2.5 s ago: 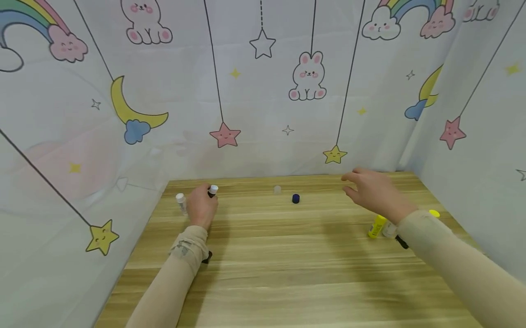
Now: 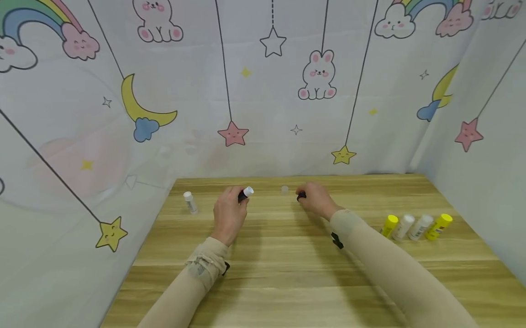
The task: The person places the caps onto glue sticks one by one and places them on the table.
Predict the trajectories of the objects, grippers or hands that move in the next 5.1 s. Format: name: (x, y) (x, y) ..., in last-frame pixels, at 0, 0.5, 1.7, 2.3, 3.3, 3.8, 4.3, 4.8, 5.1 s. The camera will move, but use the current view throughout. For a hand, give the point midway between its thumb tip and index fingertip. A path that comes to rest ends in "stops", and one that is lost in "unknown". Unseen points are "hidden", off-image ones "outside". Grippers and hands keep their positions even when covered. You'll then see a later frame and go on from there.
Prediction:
dark blue glue stick: (244, 194) (247, 194) (261, 195) (270, 197) (279, 202) (281, 203) stops
left hand: (243, 194) (246, 194) (260, 195) (270, 197) (278, 201) (281, 201) stops

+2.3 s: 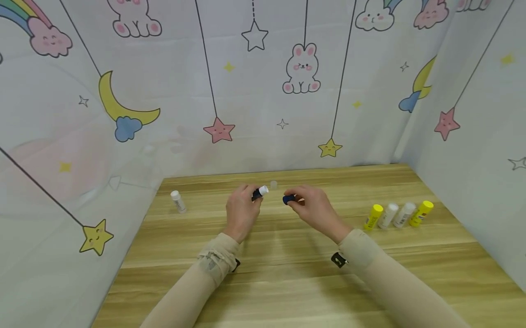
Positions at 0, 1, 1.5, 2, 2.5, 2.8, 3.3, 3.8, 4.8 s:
dark blue glue stick: (258, 193) (267, 197) (269, 198) (270, 197) (271, 198) (272, 198) (273, 200) (274, 201) (280, 204)
left hand: (258, 193) (266, 196) (269, 196) (271, 197) (272, 197) (273, 198) (274, 199) (274, 202) (270, 207)

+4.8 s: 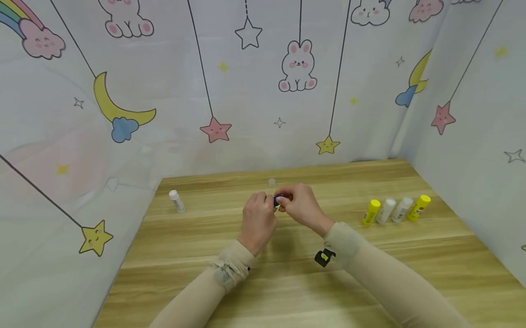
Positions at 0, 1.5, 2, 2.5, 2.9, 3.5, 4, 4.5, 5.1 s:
dark blue glue stick: (277, 202) (322, 211) (335, 211) (348, 213) stops
dark blue cap: (280, 198) (329, 199) (342, 200) (354, 201) (359, 202) (358, 202) hidden hidden hidden
small white glue stick: (177, 201) (177, 201) (177, 201) (177, 201) (175, 195) (174, 197) (174, 197) (176, 196) (191, 188)
left hand: (267, 205) (199, 177) (182, 181) (175, 185) (175, 188) (175, 197) (178, 198) (179, 197) (195, 188)
right hand: (271, 198) (319, 200) (331, 201) (342, 203) (348, 203) (347, 204) (340, 196) (324, 180) (303, 174)

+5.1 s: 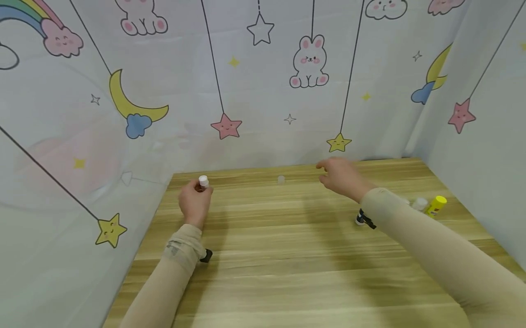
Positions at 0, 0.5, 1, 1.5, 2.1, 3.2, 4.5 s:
small white glue stick: (202, 184) (219, 183) (228, 184) (232, 187) (233, 189) (232, 192) (247, 191)
clear cap: (281, 179) (281, 179) (281, 179) (281, 179) (279, 179) (281, 180) (287, 189)
left hand: (206, 184) (222, 183) (231, 182) (234, 186) (234, 189) (233, 191) (248, 191)
right hand: (313, 172) (299, 172) (288, 172) (281, 176) (273, 178) (275, 181) (280, 190)

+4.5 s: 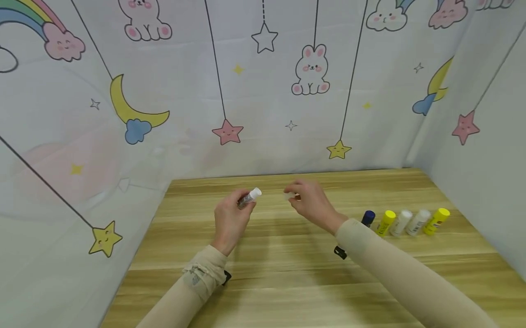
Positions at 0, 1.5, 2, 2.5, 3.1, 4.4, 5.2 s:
small white glue stick: (250, 198) (265, 201) (268, 203) (269, 204) (273, 205) (287, 207) (327, 218)
clear cap: (289, 195) (282, 195) (282, 197) (282, 199) (281, 203) (295, 202) hidden
left hand: (250, 197) (264, 200) (267, 202) (268, 203) (271, 205) (282, 208) (279, 205)
right hand: (283, 196) (275, 196) (275, 196) (276, 197) (277, 199) (288, 200) (322, 209)

